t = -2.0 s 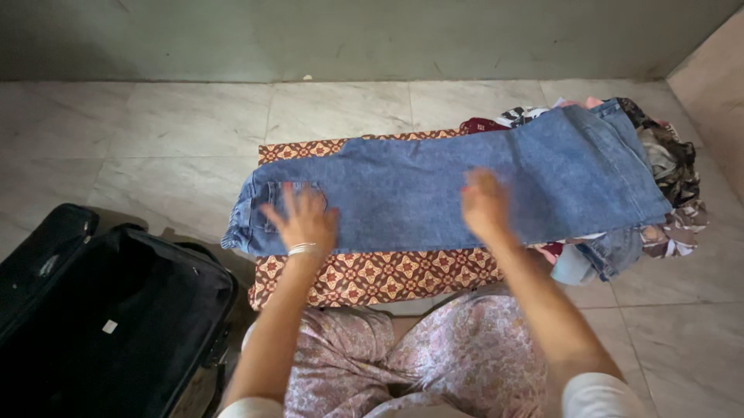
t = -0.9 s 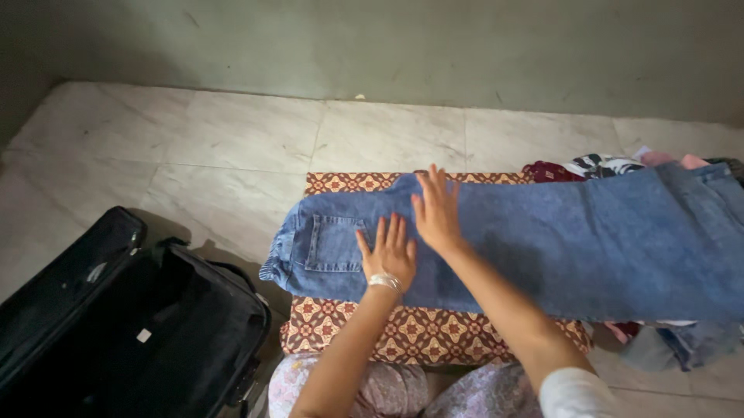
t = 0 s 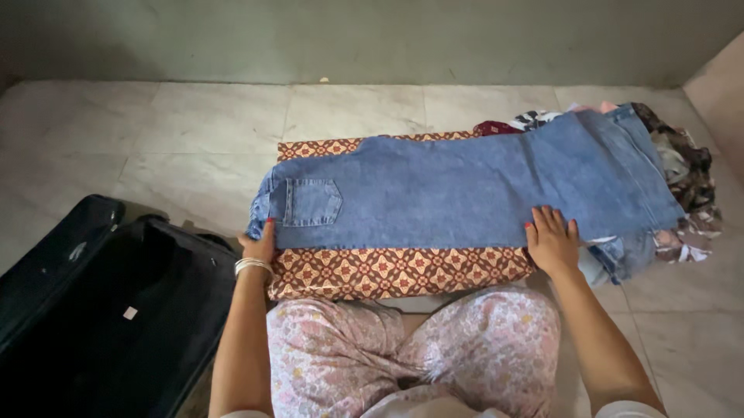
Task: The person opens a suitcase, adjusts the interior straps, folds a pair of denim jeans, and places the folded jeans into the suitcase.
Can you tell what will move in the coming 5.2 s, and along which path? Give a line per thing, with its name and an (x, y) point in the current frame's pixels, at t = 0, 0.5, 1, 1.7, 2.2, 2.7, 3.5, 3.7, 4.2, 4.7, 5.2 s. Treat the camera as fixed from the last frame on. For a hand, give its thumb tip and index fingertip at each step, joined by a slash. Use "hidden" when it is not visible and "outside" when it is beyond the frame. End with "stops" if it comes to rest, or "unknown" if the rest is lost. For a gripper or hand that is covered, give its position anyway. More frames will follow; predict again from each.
blue denim jeans: (459, 192) (441, 195) (313, 224) (374, 223) (385, 219) (393, 218) (414, 205) (423, 210) (429, 211) (433, 208) (432, 205)
left hand: (273, 221)/(244, 230) (238, 212)/(238, 210) (87, 224)/(85, 212) (340, 229)/(336, 199) (343, 232)/(337, 198) (341, 234)/(328, 206) (371, 245)/(362, 228) (386, 254)/(381, 235) (403, 278)/(418, 262) (404, 231)/(392, 201) (387, 224)/(359, 194)
right hand: (528, 224)/(535, 207) (479, 230)/(485, 211) (397, 234)/(400, 212) (495, 164)/(506, 163) (489, 162)/(503, 146) (348, 193)/(354, 194) (500, 154)/(497, 135) (511, 193)/(518, 183) (527, 193)/(530, 182) (406, 215)/(415, 186) (440, 197)/(453, 176)

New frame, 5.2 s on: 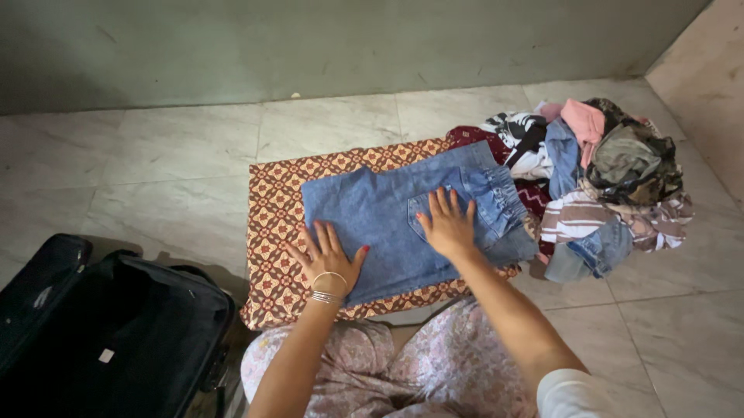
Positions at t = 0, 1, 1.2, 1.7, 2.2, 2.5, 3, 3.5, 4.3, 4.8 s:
blue denim jeans: (409, 223) (407, 225) (405, 230) (377, 249) (375, 248) (382, 248) (376, 251) (379, 256) (401, 227) (399, 230)
left hand: (365, 247)/(333, 220) (334, 211)/(298, 189) (322, 223)/(306, 219) (304, 311)/(292, 316) (359, 259)/(361, 243) (349, 259)/(347, 231) (286, 299)/(303, 268) (296, 324)/(319, 270) (346, 242)/(332, 244) (343, 247)/(326, 229)
right hand: (417, 214)/(428, 191) (461, 237)/(470, 214) (473, 244)/(484, 220) (433, 217)/(425, 203) (388, 235)/(367, 211) (388, 254)/(387, 226) (440, 317)/(421, 275) (434, 311)/(400, 309) (452, 249)/(458, 247) (451, 252)/(463, 233)

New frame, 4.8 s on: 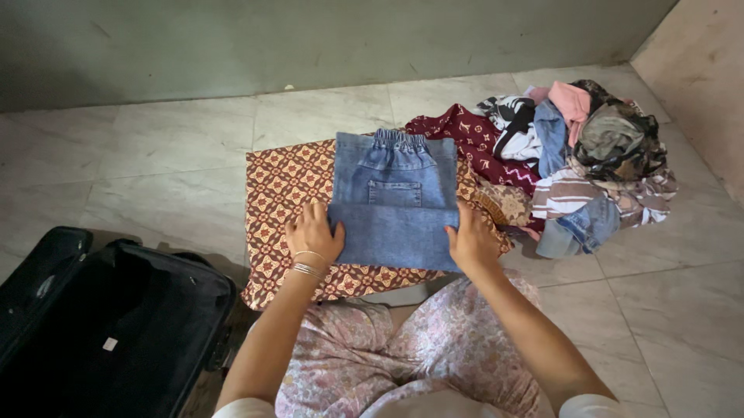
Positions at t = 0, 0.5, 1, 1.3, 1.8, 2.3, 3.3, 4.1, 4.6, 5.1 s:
blue denim jeans: (394, 206) (395, 207) (397, 210) (396, 211) (394, 210) (397, 209) (395, 209) (389, 208) (394, 220) (403, 221)
left hand: (340, 223)/(323, 207) (372, 232)/(370, 205) (345, 236)/(342, 222) (338, 234)/(327, 225) (385, 271)/(389, 226) (350, 273)/(360, 238) (343, 213)/(330, 216) (378, 266)/(379, 210) (346, 267)/(350, 236) (349, 210)/(338, 215)
right hand: (446, 225)/(457, 207) (412, 236)/(410, 211) (446, 241)/(448, 231) (448, 239)/(456, 239) (397, 285)/(404, 230) (446, 285)/(426, 237) (457, 209)/(465, 203) (420, 264)/(413, 210) (459, 262)/(441, 229) (465, 208)/(461, 210)

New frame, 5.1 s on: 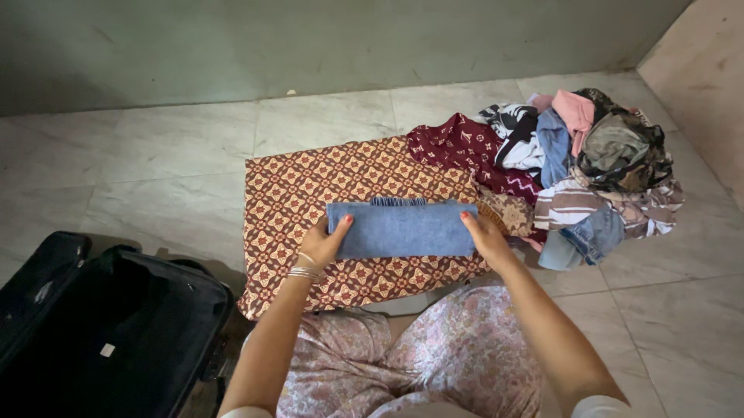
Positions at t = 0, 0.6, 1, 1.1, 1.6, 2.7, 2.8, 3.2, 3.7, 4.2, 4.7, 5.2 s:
blue denim jeans: (402, 229) (401, 225) (399, 227) (397, 230) (397, 229) (268, 271) (234, 288) (188, 334) (188, 337) (186, 338) (186, 338) (178, 336)
left hand: (347, 217)/(337, 223) (405, 225)/(402, 192) (405, 225)/(396, 197) (399, 220)/(387, 196) (362, 220)/(314, 214) (199, 294)/(202, 291) (160, 318)/(165, 316) (130, 375)/(136, 382) (154, 373)/(147, 391) (153, 374)/(138, 388) (155, 379)/(156, 402) (145, 377)/(148, 390)
right hand: (465, 216)/(461, 217) (453, 205)/(470, 200) (415, 215)/(420, 191) (423, 213)/(429, 192) (437, 214)/(465, 198) (304, 225)/(307, 220) (269, 237)/(276, 228) (205, 281)/(218, 260) (203, 294)/(205, 271) (202, 295)/(199, 269) (202, 297)/(207, 271) (196, 292)/(198, 269)

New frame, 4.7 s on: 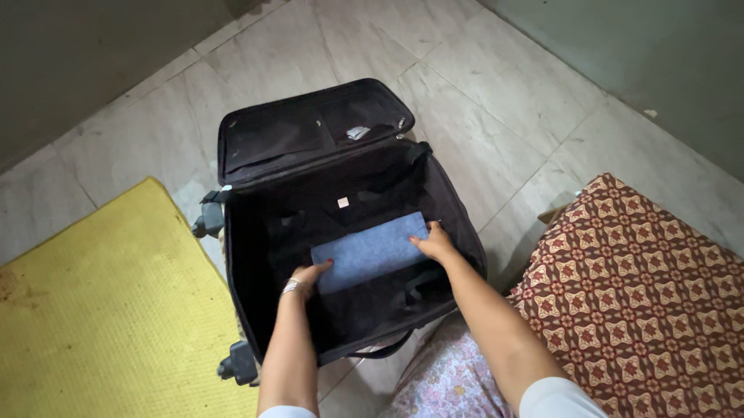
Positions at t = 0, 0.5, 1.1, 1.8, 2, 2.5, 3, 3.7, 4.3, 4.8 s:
blue denim jeans: (371, 252) (369, 247) (358, 199) (356, 201) (353, 202) (354, 203) (358, 202) (351, 208) stops
left hand: (332, 261)/(316, 270) (331, 254)/(320, 259) (324, 209)/(309, 200) (373, 203)/(365, 180) (372, 204)/(363, 181) (355, 219)/(340, 200) (369, 210)/(361, 188) (315, 215)/(307, 218) (314, 220)/(310, 216) (312, 215)/(300, 211)
right hand: (408, 237)/(427, 219) (410, 230)/(424, 212) (400, 196)/(413, 163) (382, 199)/(391, 173) (379, 199)/(391, 174) (389, 223)/(392, 199) (371, 216)/(368, 194) (384, 200)/(405, 174) (394, 198)/(406, 178) (379, 203)/(392, 173)

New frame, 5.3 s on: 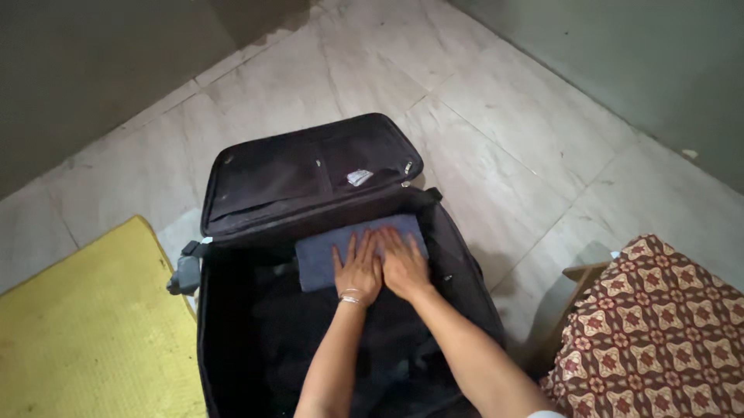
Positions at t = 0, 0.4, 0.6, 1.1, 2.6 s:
black suitcase interior strap: (415, 357) (415, 357) (415, 357) (415, 357) (455, 359)
left hand: (377, 258)/(371, 232) (364, 253)/(335, 228) (354, 266)/(320, 246) (316, 301)/(296, 281) (446, 345)/(456, 349)
right hand: (381, 256)/(380, 230) (391, 246)/(398, 222) (395, 247)/(404, 222) (427, 300)/(435, 274) (475, 386)/(451, 357)

